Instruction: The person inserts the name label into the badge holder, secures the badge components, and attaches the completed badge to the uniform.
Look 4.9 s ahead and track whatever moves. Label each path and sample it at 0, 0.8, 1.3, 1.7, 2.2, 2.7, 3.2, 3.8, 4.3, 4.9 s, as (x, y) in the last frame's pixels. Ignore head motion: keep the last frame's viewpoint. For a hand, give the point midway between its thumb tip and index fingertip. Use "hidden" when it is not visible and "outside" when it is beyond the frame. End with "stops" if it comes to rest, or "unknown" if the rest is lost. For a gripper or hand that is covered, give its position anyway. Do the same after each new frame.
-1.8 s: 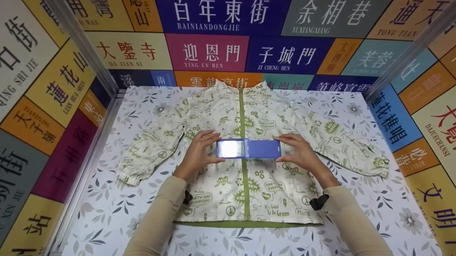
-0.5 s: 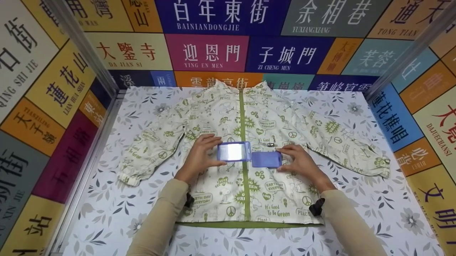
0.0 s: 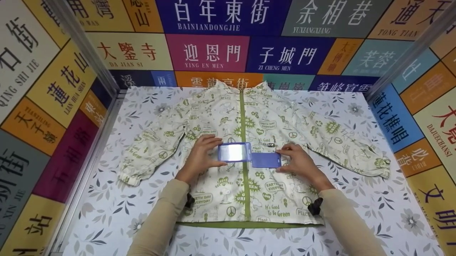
white printed name label: hidden hidden hidden hidden (337, 196) (337, 196) (337, 196) (336, 196) (332, 190) (333, 177)
right hand: (280, 157) (280, 158) (283, 151) (283, 149) (312, 155) (336, 178) (339, 183) (341, 183) (338, 178) (343, 167)

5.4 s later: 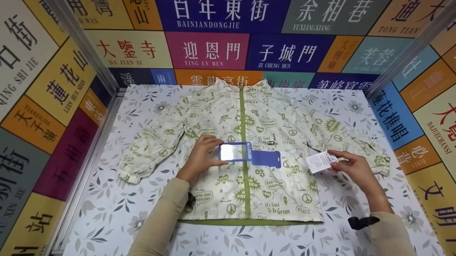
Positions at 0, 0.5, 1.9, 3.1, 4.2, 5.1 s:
blue badge holder frame with clear window: (235, 151) (237, 151) (241, 149) (240, 149) (241, 149) (244, 148)
white printed name label: (321, 161) (300, 148) (263, 146) (260, 146) (257, 147) (251, 147)
left hand: (230, 149) (231, 149) (235, 147) (236, 146) (237, 147) (240, 146)
right hand: (334, 154) (313, 142) (274, 141) (272, 141) (268, 143) (262, 143)

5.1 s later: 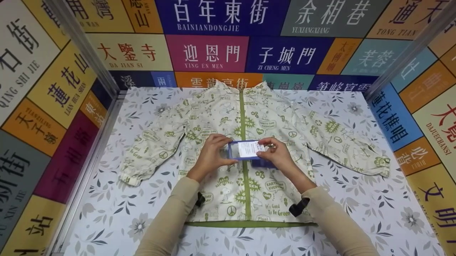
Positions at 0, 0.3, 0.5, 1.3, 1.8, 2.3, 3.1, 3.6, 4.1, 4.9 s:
white printed name label: (251, 149) (250, 149) (249, 149) (246, 150) (245, 149) (243, 148) (238, 150) stops
right hand: (262, 145) (262, 146) (261, 146) (258, 147) (261, 144) (269, 139) (281, 149) (280, 155) stops

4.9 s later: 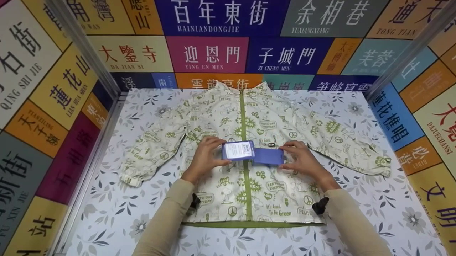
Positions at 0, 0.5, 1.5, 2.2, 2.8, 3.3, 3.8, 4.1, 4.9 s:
blue badge holder back cover: (269, 156) (269, 148) (263, 150) (264, 151) (262, 151) (257, 152) (252, 152) (250, 152) (248, 151)
right hand: (283, 154) (285, 146) (280, 148) (280, 148) (278, 149) (274, 149) (268, 150) (266, 150) (264, 149)

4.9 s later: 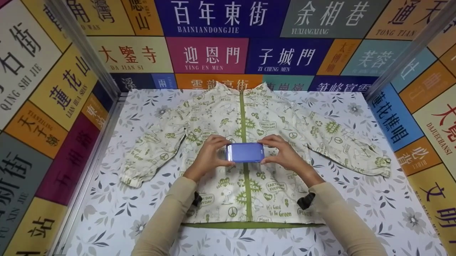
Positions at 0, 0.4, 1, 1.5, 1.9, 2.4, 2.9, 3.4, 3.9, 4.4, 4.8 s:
blue badge holder frame with clear window: (243, 153) (243, 152) (243, 152) (243, 152) (243, 150) (245, 147) (248, 144) stops
white printed name label: (229, 153) hidden hidden hidden hidden hidden (248, 146) stops
right hand: (264, 149) (263, 149) (260, 149) (261, 149) (261, 148) (264, 140) (266, 134) (263, 129) (260, 126) stops

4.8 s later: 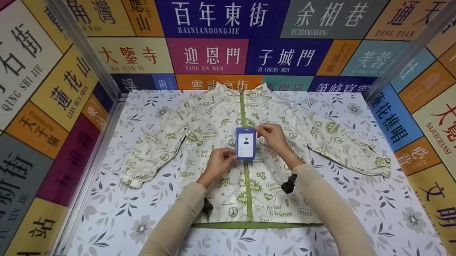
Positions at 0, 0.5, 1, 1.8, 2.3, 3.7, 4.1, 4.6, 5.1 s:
small metal badge clip: hidden (271, 145) (271, 145) (274, 137) (272, 127) (258, 121) (257, 123) (256, 124) (253, 125)
left hand: (242, 153) (240, 153) (240, 154) (242, 155) (242, 156) (245, 157) (244, 156) (243, 153) (247, 141)
right hand: (259, 126) (272, 131) (276, 140) (277, 134) (275, 124) (262, 117) (260, 120) stops

